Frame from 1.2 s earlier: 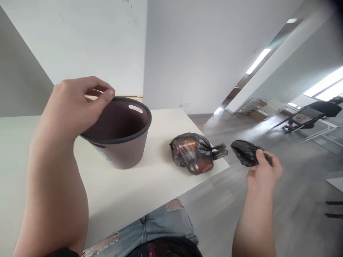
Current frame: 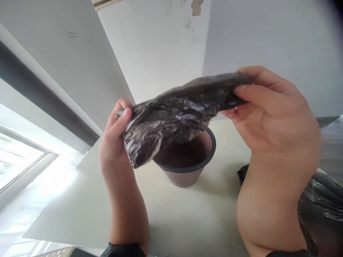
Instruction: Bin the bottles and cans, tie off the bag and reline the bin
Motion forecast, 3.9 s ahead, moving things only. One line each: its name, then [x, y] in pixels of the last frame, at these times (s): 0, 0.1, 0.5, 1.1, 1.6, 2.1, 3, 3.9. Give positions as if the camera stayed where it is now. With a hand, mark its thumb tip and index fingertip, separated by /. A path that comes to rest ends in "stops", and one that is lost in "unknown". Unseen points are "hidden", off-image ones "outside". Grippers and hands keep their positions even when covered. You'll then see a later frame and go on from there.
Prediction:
empty black bin liner: [180, 114] [183, 104] [179, 100] [195, 114] [205, 120] [173, 118] [169, 93] [166, 104]
left hand: [132, 107]/[130, 116] [118, 102]/[125, 113] [84, 112]/[61, 89] [95, 115]/[97, 106] [194, 149]/[190, 128] [135, 107]/[137, 114] [126, 111]/[114, 98] [143, 99]/[145, 104]
right hand: [231, 93]/[235, 80] [233, 88]/[236, 78] [256, 82]/[277, 93] [262, 66]/[263, 79] [225, 92]/[236, 73] [220, 97]/[226, 80] [242, 84]/[297, 28] [195, 110]/[202, 109]

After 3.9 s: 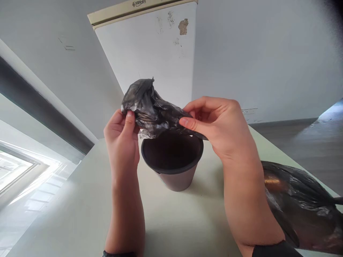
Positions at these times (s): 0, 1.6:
empty black bin liner: [155, 114] [176, 106]
left hand: [136, 110]/[138, 114] [107, 119]/[98, 103]
right hand: [179, 119]/[185, 118] [264, 66]/[220, 78]

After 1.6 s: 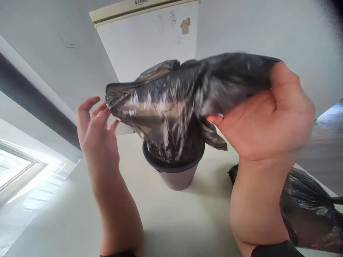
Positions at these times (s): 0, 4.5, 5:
empty black bin liner: [180, 104] hidden [132, 162]

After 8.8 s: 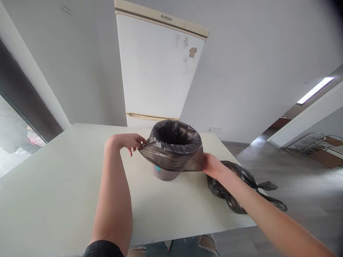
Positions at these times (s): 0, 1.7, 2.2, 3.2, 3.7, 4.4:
mauve plastic waste bin: [167, 171] [171, 166] [199, 146] [208, 147] stops
black bag of bottles and cans: [235, 185] [235, 185] [235, 185] [235, 185] [235, 185] [224, 181]
empty black bin liner: [174, 146] [173, 142] [203, 130] [219, 132] stops
left hand: [142, 150]/[146, 148] [135, 136]/[141, 130] [142, 139]/[142, 132] [141, 138]/[141, 141] [143, 136]/[142, 138] [143, 143]/[143, 143]
right hand: [198, 153]/[198, 152] [183, 152]/[183, 148] [208, 134]/[209, 129] [190, 192]/[191, 198] [286, 192]/[276, 188] [244, 178]/[241, 175]

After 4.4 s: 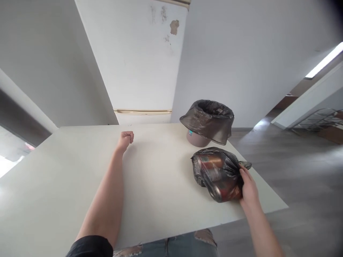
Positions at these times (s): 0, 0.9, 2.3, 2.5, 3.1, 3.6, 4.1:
black bag of bottles and cans: [217, 173] [143, 159] [151, 145] [151, 146] [150, 145] [152, 147] [146, 151]
left hand: [129, 142]/[129, 141] [118, 138]/[118, 137] [152, 158]/[154, 158] [150, 158]/[152, 158] [140, 155]/[140, 151] [122, 149]/[124, 151] [104, 150]/[101, 153]
right hand: [239, 168]/[236, 165] [170, 153]/[168, 147] [165, 161]/[162, 157] [167, 158]/[165, 159] [172, 155]/[168, 155] [183, 154]/[185, 157] [177, 153]/[178, 156]

